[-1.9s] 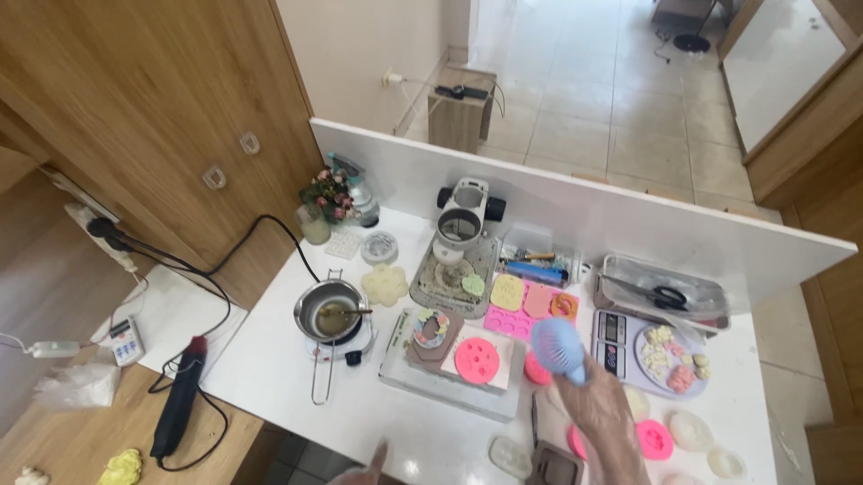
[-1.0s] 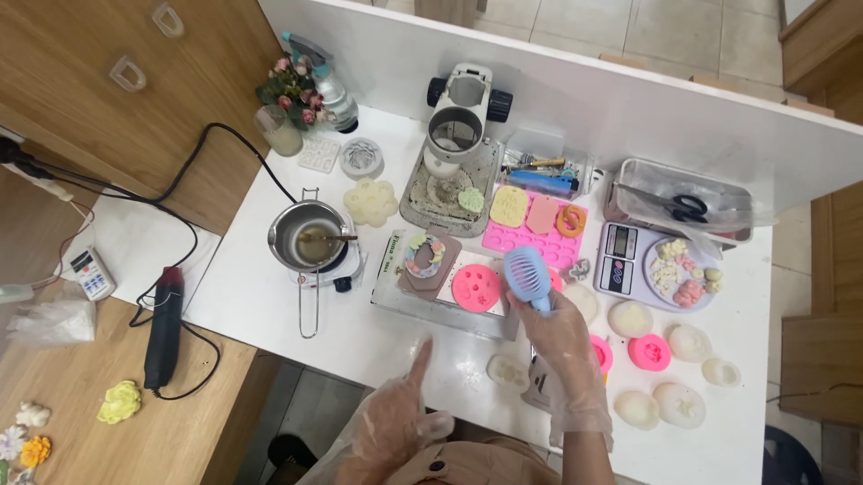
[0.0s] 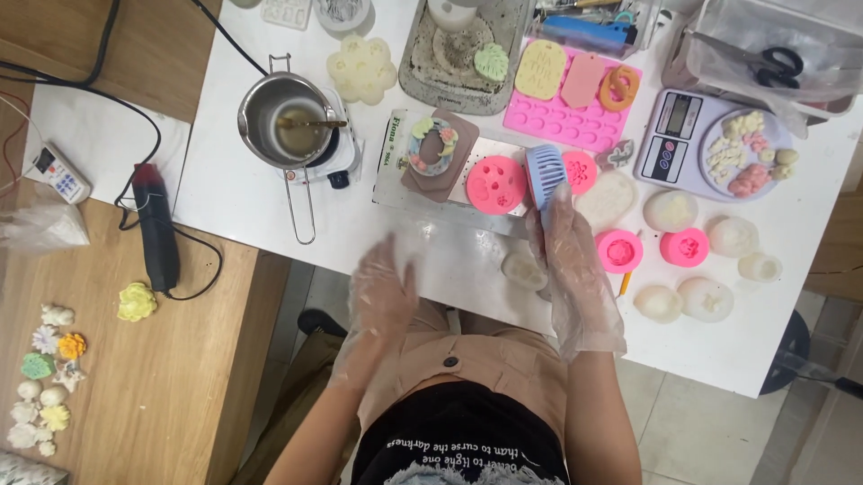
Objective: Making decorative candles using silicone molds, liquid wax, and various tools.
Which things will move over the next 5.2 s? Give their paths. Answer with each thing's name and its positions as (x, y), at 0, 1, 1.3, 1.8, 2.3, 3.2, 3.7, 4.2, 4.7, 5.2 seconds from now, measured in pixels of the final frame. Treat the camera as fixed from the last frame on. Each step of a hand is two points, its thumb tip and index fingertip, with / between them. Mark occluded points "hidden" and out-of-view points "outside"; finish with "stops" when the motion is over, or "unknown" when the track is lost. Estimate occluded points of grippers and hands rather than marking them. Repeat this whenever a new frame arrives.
light blue handheld fan: (546, 181) (564, 252) (553, 238) (543, 215) (537, 216) (536, 236) (541, 229) (509, 244) (559, 236) (581, 244)
left hand: (416, 260)/(386, 233) (402, 216)/(370, 190) (407, 218)/(375, 189) (404, 221)/(373, 189) (405, 216)/(376, 185) (414, 203)/(375, 174) (411, 208)/(379, 175) (407, 198)/(380, 174) (411, 196)/(379, 171) (412, 203)/(380, 171)
right hand: (568, 182)/(529, 211) (557, 227)/(568, 236) (553, 201)/(564, 223) (550, 181)/(556, 198) (549, 194)/(555, 191) (563, 197)/(561, 213) (564, 196)/(568, 204) (535, 204)/(539, 211) (570, 221)/(570, 231) (575, 239)/(576, 247)

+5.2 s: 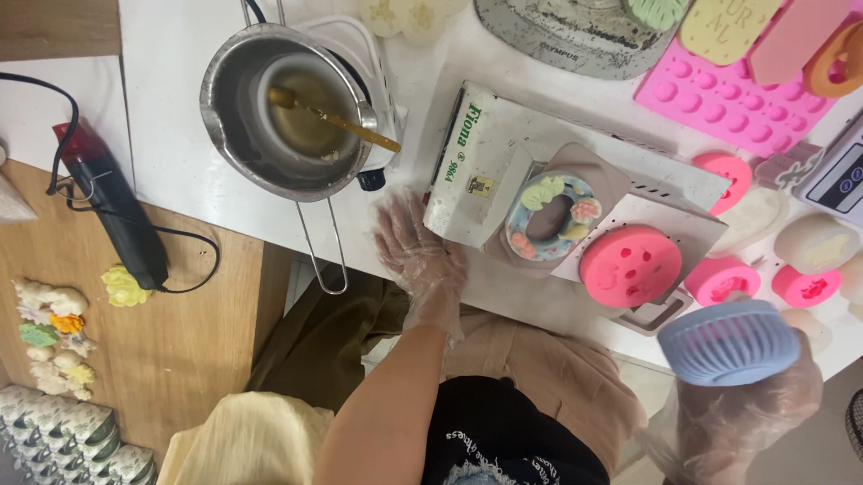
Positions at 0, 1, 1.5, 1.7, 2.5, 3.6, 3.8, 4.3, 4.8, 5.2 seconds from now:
light blue handheld fan: (728, 344) (713, 318) (810, 304) (819, 294) (668, 308) (674, 320) (691, 320) (670, 312) (667, 322) (719, 309)
left hand: (449, 238)/(407, 196) (447, 228)/(405, 191) (460, 227)/(404, 196) (459, 228)/(402, 197) (465, 227)/(405, 199) (466, 219)/(404, 199) stops
right hand: (718, 333)/(719, 345) (690, 286)/(710, 293) (733, 274)/(760, 286) (735, 236)/(737, 267) (686, 262)/(716, 268) (709, 235)/(723, 274) (709, 255)/(723, 280) (683, 254)/(706, 276) (673, 285)/(703, 285) (700, 272)/(713, 300)

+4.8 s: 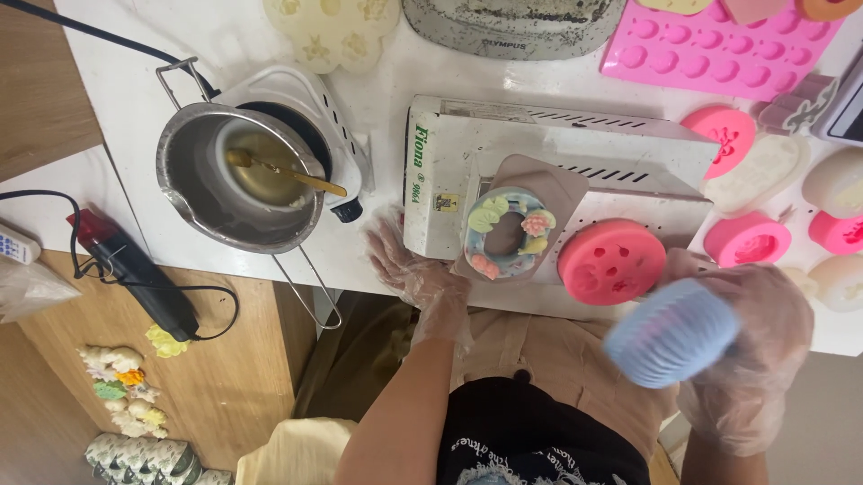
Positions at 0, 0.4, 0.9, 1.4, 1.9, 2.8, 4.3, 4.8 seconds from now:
light blue handheld fan: (670, 333) (725, 317) (713, 335) outside outside outside (756, 208) (742, 191)
left hand: (468, 237)/(398, 219) (465, 234)/(397, 218) (451, 253)/(404, 218) (446, 269)/(412, 230) (452, 279)/(410, 247) (443, 316)/(390, 284) (627, 318)/(609, 316) (597, 288)/(589, 298)
right hand: (673, 293)/(706, 291) (700, 278)/(717, 307) (711, 300)/(734, 314) (792, 311)/(800, 317) (809, 346)/(826, 330) outside (764, 237)/(792, 209) outside

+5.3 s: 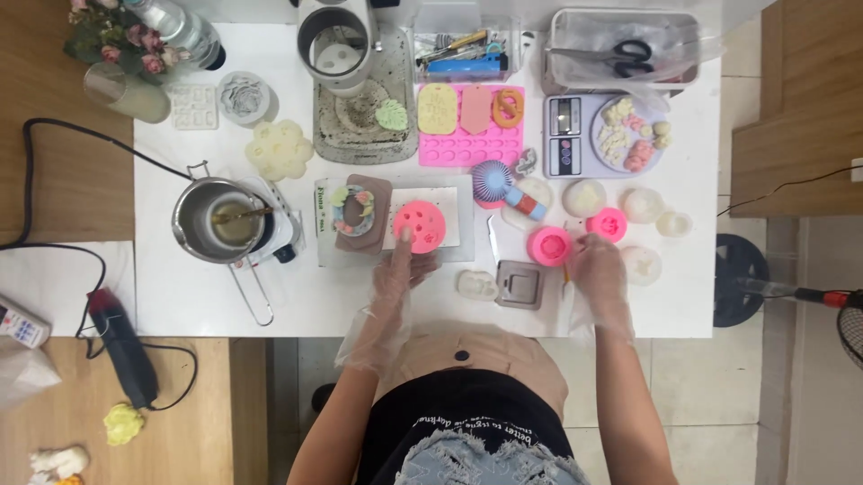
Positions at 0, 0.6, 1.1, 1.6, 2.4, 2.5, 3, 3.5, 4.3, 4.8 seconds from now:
yellow sculpting tool with white tips: (566, 273) (580, 268) (596, 262) (482, 284) (449, 276) (445, 282) (465, 276) (460, 278) (476, 271) (483, 261)
left hand: (405, 233)/(427, 254) (398, 237)/(426, 258) (395, 232)/(427, 254) (396, 229)/(431, 248) (406, 224)/(436, 237) (407, 224)/(437, 240) stops
right hand: (577, 248)/(581, 245) (537, 280)/(560, 289) (563, 270)/(569, 271) (455, 263)/(470, 263) (433, 246)/(438, 249) (432, 248)/(438, 250) (443, 252)/(453, 257) (443, 253)/(452, 258) (455, 251)/(463, 251) (458, 245)/(467, 244)

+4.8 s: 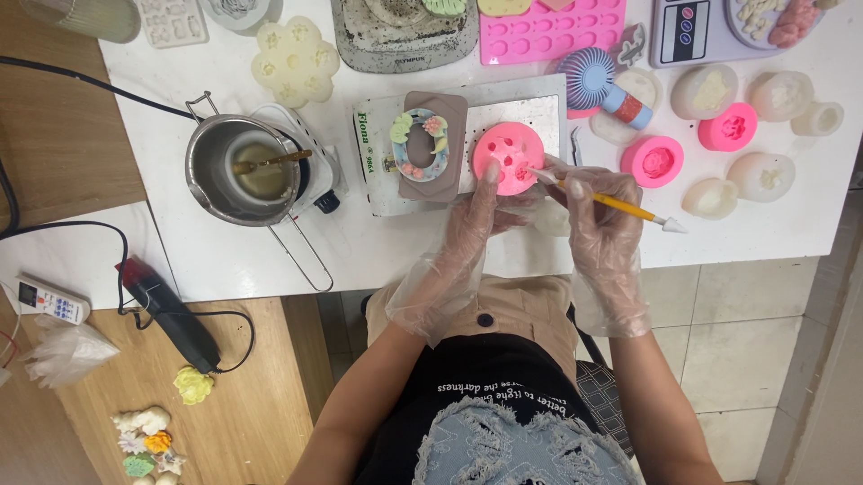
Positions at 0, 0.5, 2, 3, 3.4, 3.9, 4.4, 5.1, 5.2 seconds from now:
yellow sculpting tool with white tips: (611, 202) (609, 196) (611, 146) (611, 158) (612, 162) (606, 170) (466, 192) (300, 201) (298, 204)
left hand: (491, 166)/(525, 189) (490, 168)/(520, 189) (488, 171)/(524, 193) (486, 172)/(523, 196) (482, 171)/(522, 194) (458, 176)/(515, 206) (368, 317)/(427, 348) (251, 275)/(280, 267) (250, 275)/(280, 268)
right hand: (573, 183)/(583, 181) (571, 184)/(579, 181) (570, 155)/(575, 158) (571, 160)/(570, 161) (572, 163)/(571, 166) (570, 168)/(569, 172) (435, 190)/(431, 198) (264, 211)/(284, 215) (262, 215)/(280, 219)

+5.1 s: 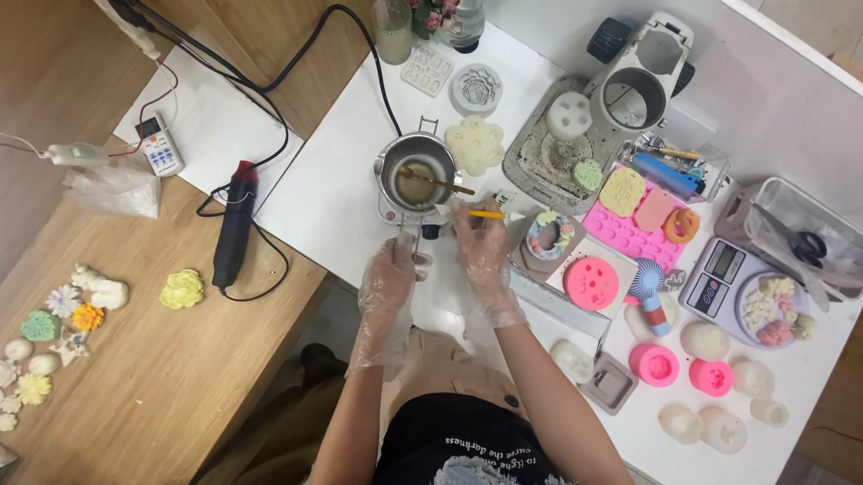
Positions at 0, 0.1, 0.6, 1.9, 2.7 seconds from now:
yellow sculpting tool with white tips: (483, 213) (483, 214) (461, 261) (701, 322) (676, 279)
left hand: (407, 236)/(415, 244) (406, 236)/(415, 245) (413, 235)/(422, 242) (599, 313)/(592, 251) (603, 298)/(602, 242)
right hand: (456, 203)/(461, 214) (457, 205)/(460, 215) (457, 258)/(454, 230) (697, 305)/(679, 302) (653, 258)/(653, 266)

